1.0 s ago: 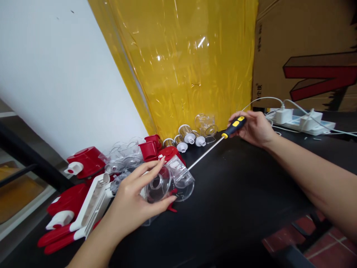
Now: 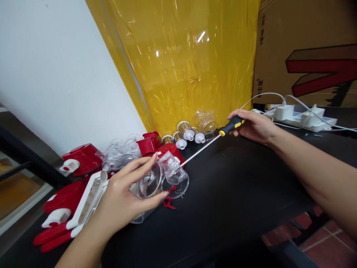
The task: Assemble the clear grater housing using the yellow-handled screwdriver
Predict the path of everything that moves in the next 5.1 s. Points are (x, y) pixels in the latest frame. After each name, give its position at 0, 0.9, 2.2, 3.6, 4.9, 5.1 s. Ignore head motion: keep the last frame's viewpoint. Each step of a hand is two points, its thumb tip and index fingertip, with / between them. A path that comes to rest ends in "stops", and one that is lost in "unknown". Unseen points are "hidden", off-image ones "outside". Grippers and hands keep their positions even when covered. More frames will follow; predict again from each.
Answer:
yellow and black screwdriver: (218, 136) (224, 136) (225, 133) stops
clear plastic grater housing: (162, 179) (167, 186) (168, 180) stops
left hand: (164, 188)/(160, 156) (170, 197)/(167, 162) (171, 189)/(164, 158) stops
right hand: (234, 113)/(230, 119) (241, 111)/(236, 116) (246, 109)/(238, 115) (243, 112)/(236, 110) (249, 101)/(241, 113) (243, 109)/(239, 111)

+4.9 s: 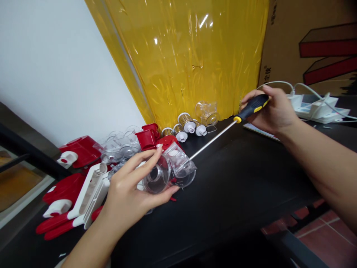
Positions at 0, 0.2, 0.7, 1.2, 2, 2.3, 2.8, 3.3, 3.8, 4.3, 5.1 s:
yellow and black screwdriver: (233, 124) (231, 122) (214, 81) (195, 100) (194, 104) (194, 105) (192, 100) (195, 99) (210, 95) (198, 127) (190, 131)
clear plastic grater housing: (169, 170) (165, 170) (169, 166) (150, 179) (157, 185) (158, 183) (159, 179) (158, 178) (155, 176) (145, 159) (143, 160)
left hand: (174, 181)/(166, 149) (171, 180)/(164, 148) (171, 167)/(157, 135) (148, 173)/(144, 147) (155, 174)/(152, 150) (156, 174)/(153, 150) (157, 173)/(152, 147) (155, 174)/(151, 147) (153, 172)/(148, 148) (134, 157)/(129, 140) (134, 157)/(129, 140)
right hand: (258, 87)/(248, 101) (250, 96)/(246, 99) (228, 15)/(223, 26) (200, 51)/(203, 66) (200, 64)/(201, 76) (208, 55)/(203, 75) (200, 50)/(199, 71) (204, 51)/(204, 71) (217, 57)/(219, 66) (189, 102)/(198, 104) (182, 101)/(192, 105)

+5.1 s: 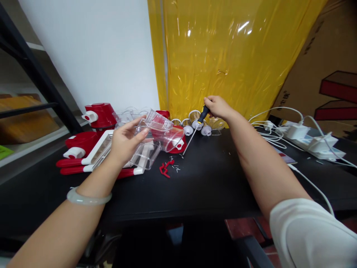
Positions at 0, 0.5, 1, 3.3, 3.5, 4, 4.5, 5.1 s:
yellow and black screwdriver: (197, 127) (225, 109) (228, 101) (222, 95) (222, 95) (220, 94) (222, 92) (244, 85)
clear plastic grater housing: (156, 136) (171, 137) (207, 139) (204, 141) stops
small silver screw: (182, 157) (202, 150) (201, 132) (184, 124) (185, 124) (184, 124) (184, 124) (198, 118)
left hand: (149, 132)/(146, 118) (162, 132)/(152, 126) (203, 144)/(184, 126) (183, 129)/(182, 129) (182, 129)/(183, 129) (178, 129)/(180, 129) (179, 130)/(179, 129) (204, 159)/(187, 120)
right hand: (198, 99)/(206, 106) (236, 73)/(237, 83) (250, 64)/(247, 75) (248, 60)/(247, 69) (249, 56)/(245, 70) (253, 50)/(246, 66) (252, 48)/(253, 62) (282, 44)/(276, 55)

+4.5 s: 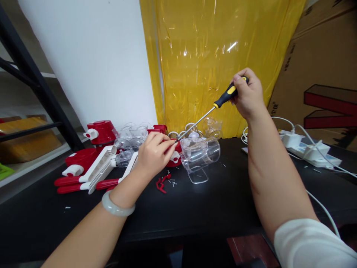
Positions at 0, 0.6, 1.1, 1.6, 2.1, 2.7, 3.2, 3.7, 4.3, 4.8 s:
yellow and black screwdriver: (213, 109) (233, 100) (245, 99) (239, 103) (235, 104) (230, 106) (220, 111) (214, 138) stops
clear plastic grater housing: (199, 154) (198, 155) (195, 156) (190, 161) (190, 161) (190, 160) (176, 161) (158, 170) (161, 170) (162, 171)
small silver screw: (177, 141) (189, 135) (201, 133) (203, 138) (200, 140) (196, 144) (180, 152) hidden hidden hidden
left hand: (175, 145)/(175, 143) (199, 172)/(182, 135) (198, 169)/(187, 134) (193, 169)/(191, 133) (193, 169)/(191, 133) (192, 169)/(190, 133) (178, 166)/(181, 130) (158, 174)/(166, 145) stops
right hand: (232, 73)/(236, 83) (260, 67)/(256, 76) (275, 68)/(265, 76) (264, 73)/(255, 80) (258, 74)/(251, 81) (247, 69)/(242, 82) (249, 73)/(237, 86) (240, 114)/(231, 125) (242, 116)/(231, 124) (238, 117)/(230, 124)

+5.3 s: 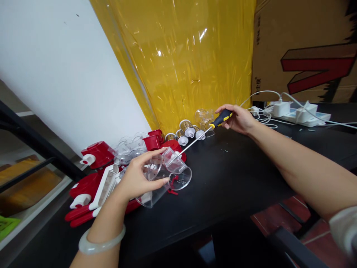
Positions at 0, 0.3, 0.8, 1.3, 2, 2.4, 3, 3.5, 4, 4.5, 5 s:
left hand: (167, 177)/(167, 150) (167, 176)/(166, 148) (167, 175)/(166, 148) (167, 175)/(166, 148) (169, 175)/(167, 149) (171, 176)/(169, 150) (173, 178)/(171, 151) (172, 178)/(172, 151) (173, 176)/(169, 147) (173, 178)/(172, 148) (176, 180)/(175, 151)
right hand: (224, 104)/(219, 112) (226, 100)/(219, 111) (225, 101)/(220, 111) (222, 103)/(221, 112) (225, 101)/(222, 111) (227, 98)/(223, 112) (227, 96)/(224, 110) (227, 98)/(221, 108) (226, 99)/(223, 110) (229, 95)/(222, 110) (229, 96)/(225, 111)

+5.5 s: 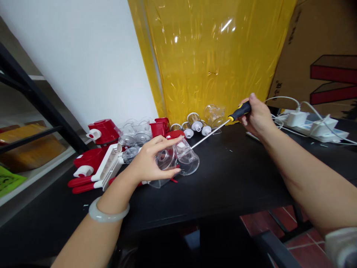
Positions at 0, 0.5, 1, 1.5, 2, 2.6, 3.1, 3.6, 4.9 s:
right hand: (251, 91)/(243, 106) (249, 93)/(247, 99) (260, 89)/(254, 99) (256, 94)/(250, 94) (250, 100)/(244, 101) (252, 98)/(243, 100) (256, 89)/(246, 105) (250, 95)/(242, 107) (246, 102)/(244, 104)

